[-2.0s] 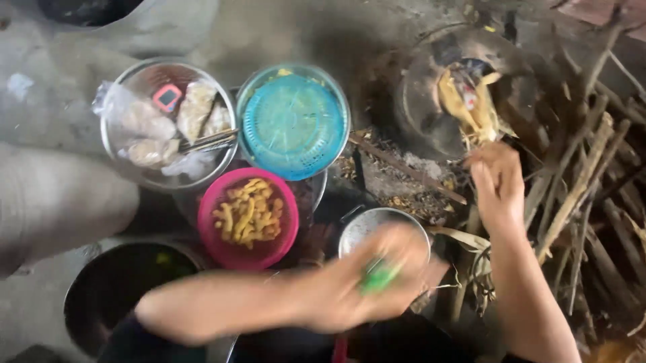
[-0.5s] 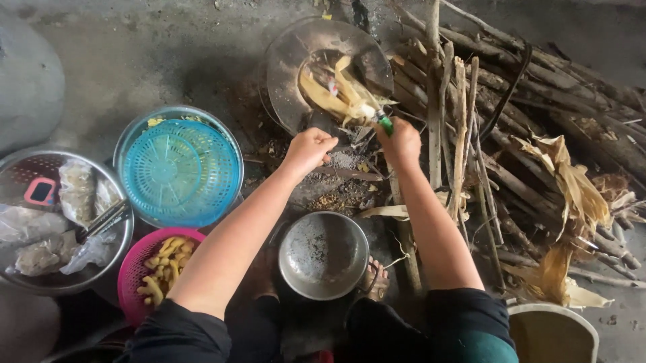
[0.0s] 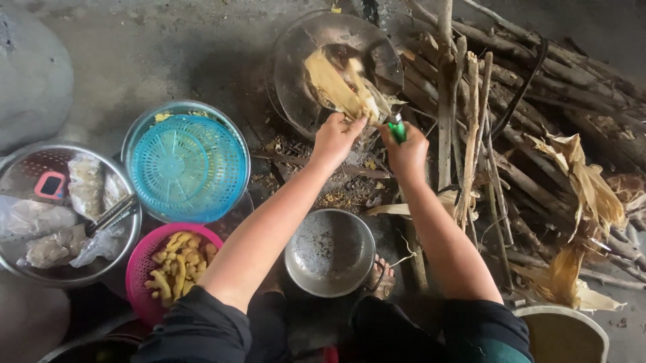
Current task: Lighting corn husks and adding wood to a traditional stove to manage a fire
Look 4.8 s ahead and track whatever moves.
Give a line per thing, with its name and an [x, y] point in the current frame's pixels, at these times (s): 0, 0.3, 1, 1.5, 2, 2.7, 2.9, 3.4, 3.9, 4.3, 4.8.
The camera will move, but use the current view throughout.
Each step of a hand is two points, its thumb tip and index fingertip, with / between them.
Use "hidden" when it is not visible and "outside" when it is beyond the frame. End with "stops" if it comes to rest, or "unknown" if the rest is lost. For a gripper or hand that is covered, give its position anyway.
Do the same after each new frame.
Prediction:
green lighter: [398, 130] [374, 145] [379, 139] [383, 134] [394, 136] [389, 129] [387, 131] [386, 129] [388, 127] [391, 127] [399, 127]
dry corn husk bundle: [346, 91] [336, 87] [304, 82] [310, 85] [303, 74] [332, 130] [333, 132] [332, 133] [332, 134] [333, 135] [332, 125]
left hand: [368, 119]/[351, 123] [356, 114]/[333, 113] [283, 110]/[287, 111] [288, 113]/[291, 107] [282, 99]/[285, 95] [299, 128]/[309, 118] [301, 131]/[313, 116] [300, 134]/[313, 120] [302, 133]/[312, 121] [301, 134]/[310, 123] [304, 129]/[309, 118]
right hand: [377, 129]/[387, 137] [355, 145]/[366, 143] [380, 129]/[379, 122] [376, 116]/[383, 103] [391, 121]/[393, 110] [396, 105]/[396, 102] [391, 104]/[395, 105] [390, 109]/[391, 109] [397, 108]/[396, 110] [397, 108]/[398, 110] [413, 101]/[411, 108]

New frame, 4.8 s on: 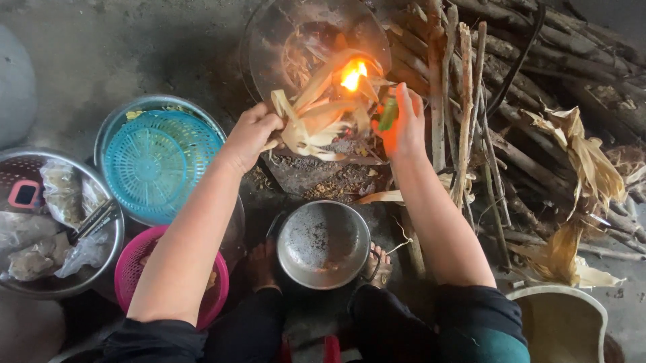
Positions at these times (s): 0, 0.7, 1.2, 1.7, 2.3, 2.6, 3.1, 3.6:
dry corn husk bundle: [316, 116] [338, 83] [336, 75] [340, 78] [340, 78] [340, 78] [343, 80] [347, 83]
left hand: [286, 122]/[291, 110] [335, 107]/[316, 101] [347, 101]/[323, 95] [335, 117]/[319, 104] [320, 119]/[309, 103] [324, 122]/[311, 104] [322, 127]/[309, 108] [321, 130]/[308, 113]
right hand: [401, 85]/[399, 93] [334, 138]/[345, 117] [348, 122]/[351, 117] [353, 116]/[353, 112] [347, 130]/[349, 104] [348, 130]/[351, 93] [355, 117]/[359, 92] [355, 116]/[367, 88]

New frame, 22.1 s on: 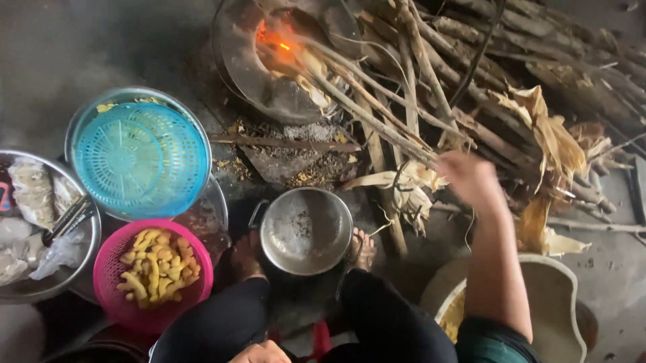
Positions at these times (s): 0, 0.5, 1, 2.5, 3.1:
pale corn husk with long leaf: [409, 189] [419, 181] [416, 174] [411, 196] [411, 196]
right hand: [435, 166]/[435, 160] [384, 183]/[385, 175] [393, 175]/[398, 180] outside [394, 303]/[393, 291]

